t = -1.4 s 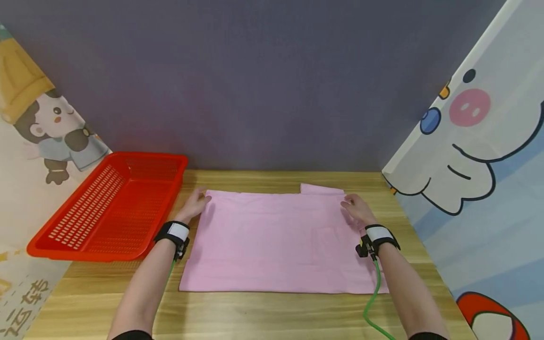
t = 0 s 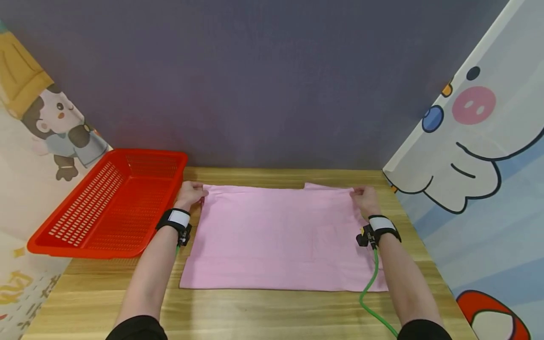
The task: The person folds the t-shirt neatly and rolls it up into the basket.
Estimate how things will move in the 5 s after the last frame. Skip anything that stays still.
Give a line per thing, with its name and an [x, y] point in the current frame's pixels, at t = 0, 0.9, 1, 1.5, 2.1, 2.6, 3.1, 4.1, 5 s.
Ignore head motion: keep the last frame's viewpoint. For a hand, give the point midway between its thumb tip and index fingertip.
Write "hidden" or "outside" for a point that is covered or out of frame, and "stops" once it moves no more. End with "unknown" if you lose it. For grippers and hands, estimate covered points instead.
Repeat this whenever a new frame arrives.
pink t-shirt: [280, 237] [282, 241] [282, 241] [282, 242] [283, 241] [283, 241] [284, 240] [285, 252] [284, 253]
right hand: [356, 193] [355, 195] [356, 195] [355, 196] [358, 196] [360, 194] [362, 194] [368, 226] [355, 211]

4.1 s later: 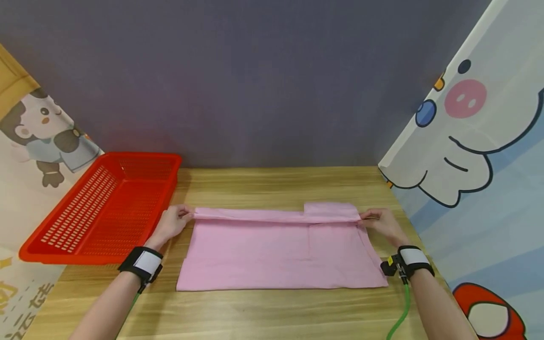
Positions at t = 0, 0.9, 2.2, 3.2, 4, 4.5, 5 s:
left hand: [193, 216] [221, 225] [222, 224] [197, 213] [212, 215] [237, 240] [234, 241]
right hand: [361, 221] [349, 207] [364, 234] [355, 211] [354, 213] [339, 238] [333, 223]

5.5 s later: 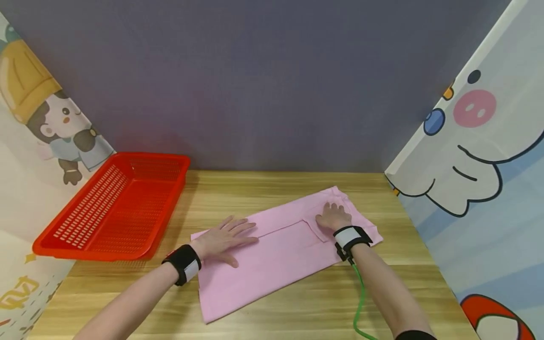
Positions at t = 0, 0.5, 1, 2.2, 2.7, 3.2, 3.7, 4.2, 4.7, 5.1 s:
left hand: [248, 256] [256, 268] [269, 280] unknown
right hand: [327, 211] [318, 211] [305, 206] [275, 202] [289, 209] [309, 253] [319, 295] [321, 330] outside outside

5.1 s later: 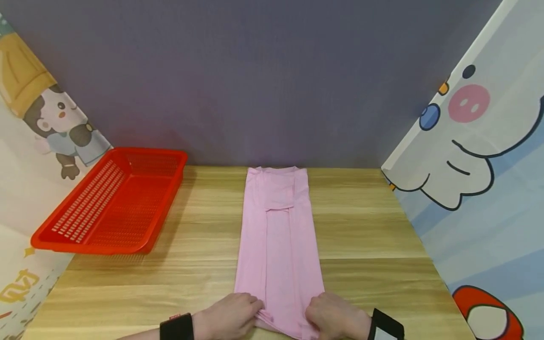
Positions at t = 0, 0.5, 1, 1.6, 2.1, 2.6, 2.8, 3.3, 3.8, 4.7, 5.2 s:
left hand: [258, 321] [263, 320] [257, 310] [256, 309] [253, 322] [257, 313] [258, 309] [256, 308] [253, 302] [260, 309] [262, 297]

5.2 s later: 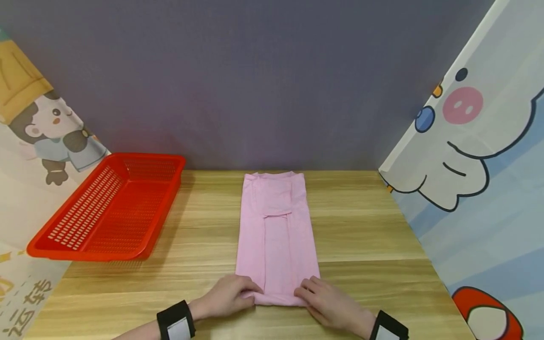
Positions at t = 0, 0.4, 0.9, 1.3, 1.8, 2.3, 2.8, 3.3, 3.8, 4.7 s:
pink t-shirt: [276, 240] [276, 240] [277, 239] [277, 237] [276, 237] [276, 234] [276, 234] [276, 231] stops
left hand: [260, 301] [262, 305] [261, 298] [262, 290] [262, 296] [262, 284] [264, 287] [264, 287] [263, 274] [258, 274]
right hand: [302, 306] [302, 304] [301, 298] [299, 296] [300, 292] [300, 291] [302, 289] [304, 280] [302, 283] [303, 273]

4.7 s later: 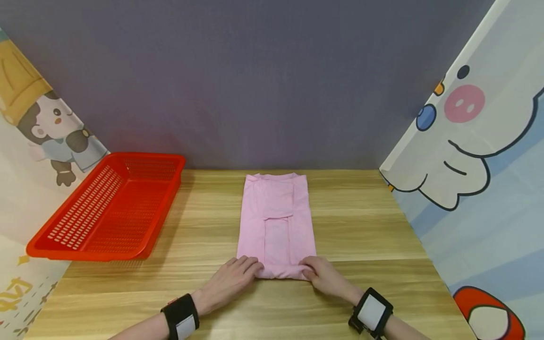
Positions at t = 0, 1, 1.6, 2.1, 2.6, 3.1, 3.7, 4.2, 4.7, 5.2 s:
left hand: [258, 274] [262, 273] [261, 267] [267, 270] [265, 270] [263, 267] [262, 266] [258, 259] [263, 263] [260, 258]
right hand: [304, 273] [300, 274] [294, 271] [294, 271] [294, 269] [295, 269] [295, 267] [290, 263] stops

